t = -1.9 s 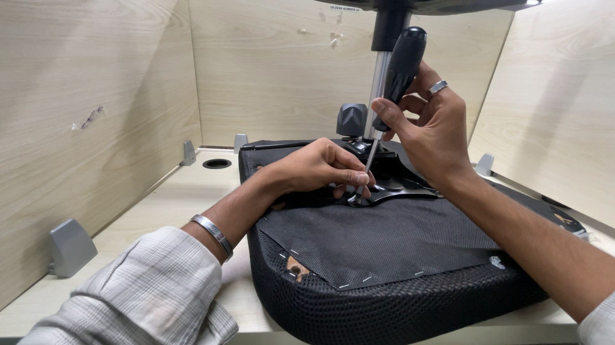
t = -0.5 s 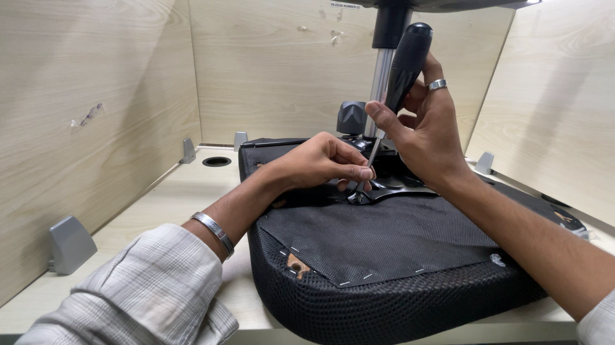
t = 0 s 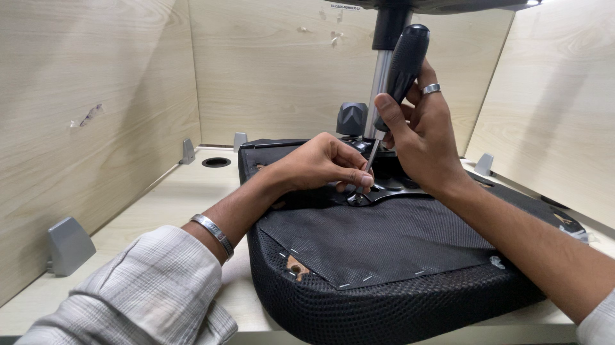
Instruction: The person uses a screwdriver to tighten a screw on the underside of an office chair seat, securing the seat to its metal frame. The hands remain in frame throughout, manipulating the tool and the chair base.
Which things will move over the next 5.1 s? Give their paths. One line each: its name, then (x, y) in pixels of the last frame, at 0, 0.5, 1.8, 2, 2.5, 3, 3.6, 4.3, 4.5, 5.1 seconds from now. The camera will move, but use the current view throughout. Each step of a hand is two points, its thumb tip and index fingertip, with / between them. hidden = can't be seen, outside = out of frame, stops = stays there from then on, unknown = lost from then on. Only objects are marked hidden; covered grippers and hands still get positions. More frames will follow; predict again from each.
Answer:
right hand: (381, 102)/(401, 53) (377, 106)/(407, 49) (378, 106)/(400, 57) (379, 106)/(402, 55) (378, 104)/(401, 55) (380, 105)/(402, 54) (379, 105)/(401, 58) (371, 107)/(397, 55) (370, 108)/(405, 50) (374, 101)/(408, 41)

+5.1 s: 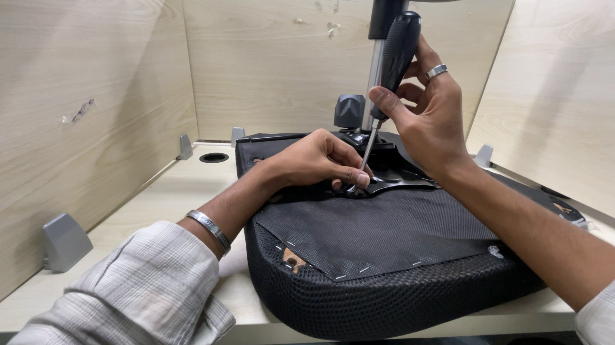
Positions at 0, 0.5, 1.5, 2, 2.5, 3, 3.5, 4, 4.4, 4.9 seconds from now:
left hand: (364, 181)/(364, 179) (364, 173)/(365, 176) (362, 173)/(363, 168) (363, 167)/(366, 166) (363, 171)/(364, 171) (364, 169)/(367, 168) (364, 175)/(374, 167) (362, 182)/(364, 177) (361, 175)/(370, 166) (363, 180)/(365, 174)
right hand: (369, 93)/(402, 30) (363, 106)/(417, 28) (364, 106)/(403, 30) (374, 96)/(415, 28) (364, 103)/(404, 26) (374, 97)/(398, 37) (366, 96)/(378, 53) (367, 104)/(420, 21) (380, 102)/(412, 29) (367, 99)/(402, 30)

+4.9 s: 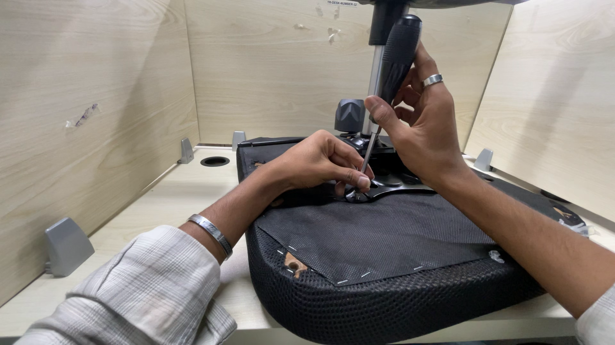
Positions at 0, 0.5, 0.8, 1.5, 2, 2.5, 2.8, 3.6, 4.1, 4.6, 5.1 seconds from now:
left hand: (364, 183)/(366, 177) (366, 174)/(368, 175) (363, 178)/(363, 176) (363, 187)/(369, 179) (367, 171)/(375, 170) (366, 176)/(367, 175) (366, 176)/(365, 173) (364, 174)/(366, 173) (364, 175)/(366, 176) (364, 166)/(370, 169) (366, 172)/(369, 173)
right hand: (368, 103)/(403, 36) (371, 103)/(388, 56) (361, 107)/(380, 69) (373, 105)/(381, 66) (381, 107)/(433, 30) (374, 101)/(412, 44) (377, 99)/(400, 54) (375, 94)/(397, 53) (371, 95)/(388, 62) (370, 98)/(390, 56) (369, 101)/(412, 30)

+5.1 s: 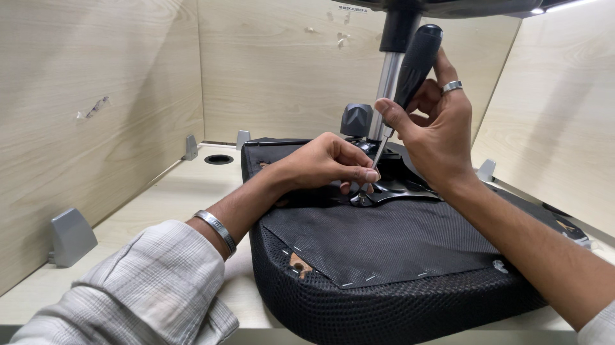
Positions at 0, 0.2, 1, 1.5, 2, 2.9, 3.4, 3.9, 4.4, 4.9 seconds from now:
left hand: (373, 177)/(375, 178) (371, 179)/(374, 179) (371, 181)/(372, 182) (372, 186)/(369, 186) (375, 192)/(368, 188) (378, 176)/(375, 184) (379, 178)/(372, 186) (376, 180)/(372, 181) (378, 183)/(372, 185) (377, 187)/(368, 187)
right hand: (380, 107)/(426, 39) (386, 104)/(433, 43) (394, 102)/(425, 50) (380, 105)/(414, 50) (392, 108)/(447, 42) (388, 105)/(428, 41) (390, 103)/(424, 40) (396, 101)/(417, 43) (386, 103)/(412, 51) (384, 106)/(417, 48)

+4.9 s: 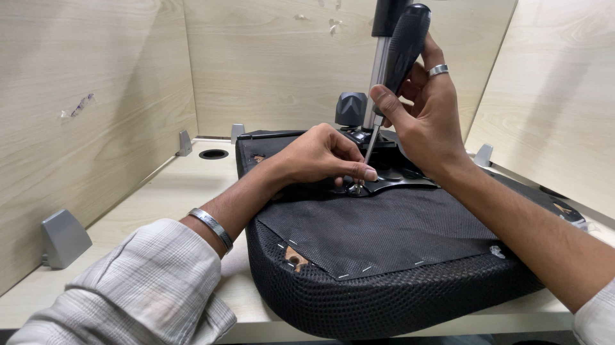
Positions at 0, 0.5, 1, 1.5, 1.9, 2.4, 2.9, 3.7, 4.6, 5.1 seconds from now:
left hand: (370, 176)/(361, 176) (372, 175)/(359, 178) (372, 173)/(361, 177) (373, 172)/(361, 178) (371, 160)/(366, 174) (370, 164)/(362, 176) (371, 155)/(370, 173) (367, 166)/(371, 168) (365, 174)/(363, 172) (368, 163)/(370, 169)
right hand: (374, 93)/(406, 31) (380, 88)/(402, 34) (379, 87)/(402, 34) (372, 91)/(399, 34) (376, 88)/(390, 43) (372, 93)/(408, 29) (377, 87)/(400, 31) (376, 93)/(393, 37) (372, 91)/(378, 58) (379, 90)/(403, 37)

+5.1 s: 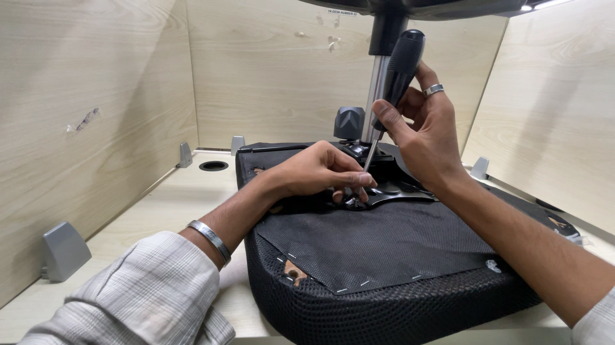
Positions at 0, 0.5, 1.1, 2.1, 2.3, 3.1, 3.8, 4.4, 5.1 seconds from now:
left hand: (367, 179)/(369, 184) (367, 177)/(366, 180) (365, 186)/(366, 186) (364, 192)/(361, 188) (365, 192)/(360, 189) (361, 203)/(371, 186) (366, 210)/(362, 195) (358, 210)/(355, 200) (359, 207)/(361, 197)
right hand: (378, 109)/(399, 60) (370, 108)/(384, 80) (368, 110)/(383, 67) (373, 104)/(365, 94) (373, 104)/(377, 87) (388, 93)/(394, 78) (386, 95)/(393, 80) (390, 94)/(387, 74) (389, 95)/(383, 74)

